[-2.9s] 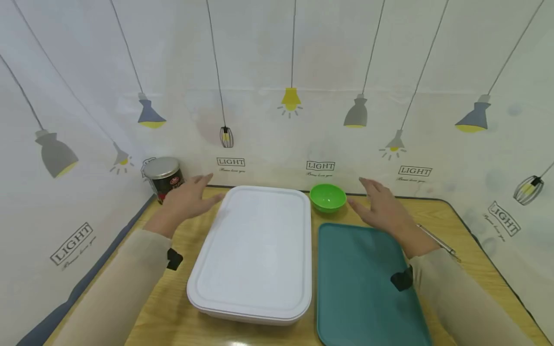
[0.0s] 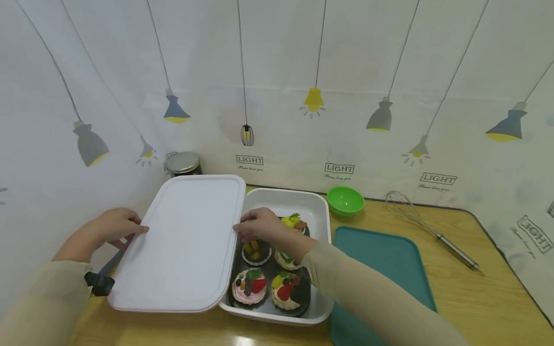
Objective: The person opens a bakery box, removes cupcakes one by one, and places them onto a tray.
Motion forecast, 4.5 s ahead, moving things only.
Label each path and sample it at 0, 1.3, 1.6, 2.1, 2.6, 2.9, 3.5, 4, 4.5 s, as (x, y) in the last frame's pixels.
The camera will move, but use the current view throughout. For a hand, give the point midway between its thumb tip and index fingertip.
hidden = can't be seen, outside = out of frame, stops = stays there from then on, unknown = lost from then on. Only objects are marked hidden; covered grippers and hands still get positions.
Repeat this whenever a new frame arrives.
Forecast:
white box lid: (184, 240) (175, 255) stops
left hand: (152, 227) (144, 240) (149, 232) (193, 198) (241, 195) (247, 195) (249, 200) stops
right hand: (238, 224) (222, 230) (224, 225) (255, 216) (289, 246) (298, 234) (294, 220) stops

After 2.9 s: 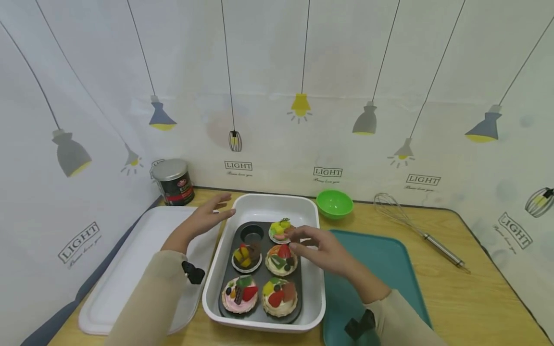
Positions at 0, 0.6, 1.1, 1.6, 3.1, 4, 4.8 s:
small cupcake with yellow and peach fruit: (281, 232) (281, 232) (284, 232) (283, 232) (350, 224) (342, 233) (341, 233)
right hand: (288, 238) (284, 225) (286, 229) (284, 229) (344, 220) (337, 229) (336, 227)

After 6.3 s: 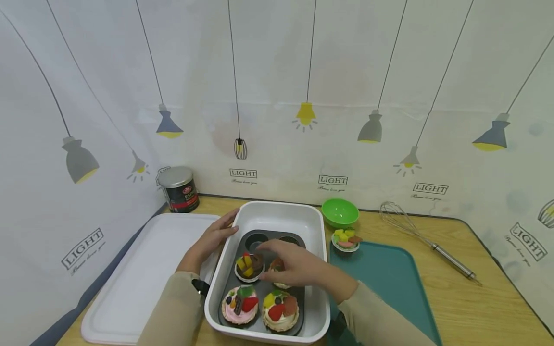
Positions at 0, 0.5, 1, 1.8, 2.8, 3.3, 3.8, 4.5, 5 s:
chocolate cupcake with yellow fruit: (250, 266) (250, 266) (250, 267) (250, 265) (249, 261) (258, 257) (268, 254) (279, 247) (299, 243)
right hand: (259, 258) (255, 259) (257, 262) (253, 261) (251, 258) (258, 253) (268, 252) (278, 246) (298, 243)

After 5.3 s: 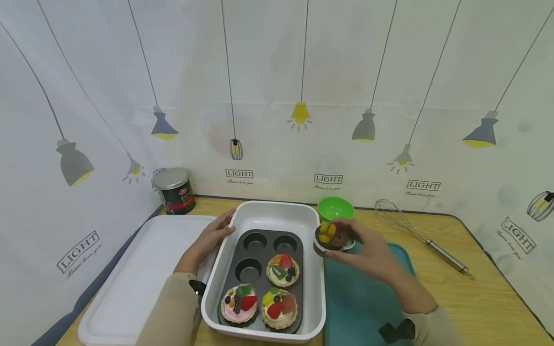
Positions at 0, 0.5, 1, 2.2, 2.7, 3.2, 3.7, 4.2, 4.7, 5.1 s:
chocolate cupcake with yellow fruit: (333, 237) (384, 232) (382, 238) (379, 242) (376, 244) stops
right hand: (329, 235) (374, 227) (374, 233) (369, 238) (368, 238) (370, 231) (357, 226) (290, 255) (278, 266) (279, 267)

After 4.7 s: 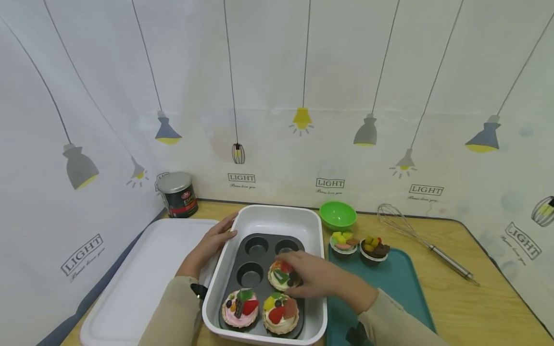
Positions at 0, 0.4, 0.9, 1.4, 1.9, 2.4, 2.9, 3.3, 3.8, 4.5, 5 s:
cream cupcake with red fruit and green leaves: (283, 275) (283, 275) (286, 268) (304, 260) (333, 256) (356, 260) (354, 264) (351, 268) (348, 273) stops
right hand: (280, 270) (280, 271) (281, 262) (300, 254) (328, 251) (349, 254) (347, 257) (342, 259) (341, 264) stops

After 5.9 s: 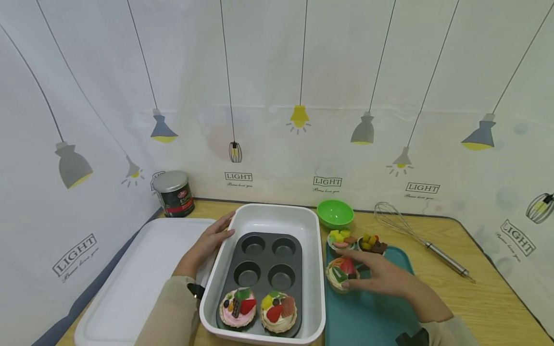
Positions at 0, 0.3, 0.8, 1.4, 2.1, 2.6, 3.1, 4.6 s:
right hand: (337, 261) (336, 261) (336, 257) (326, 256) (286, 258) (260, 271) (241, 289) (235, 307)

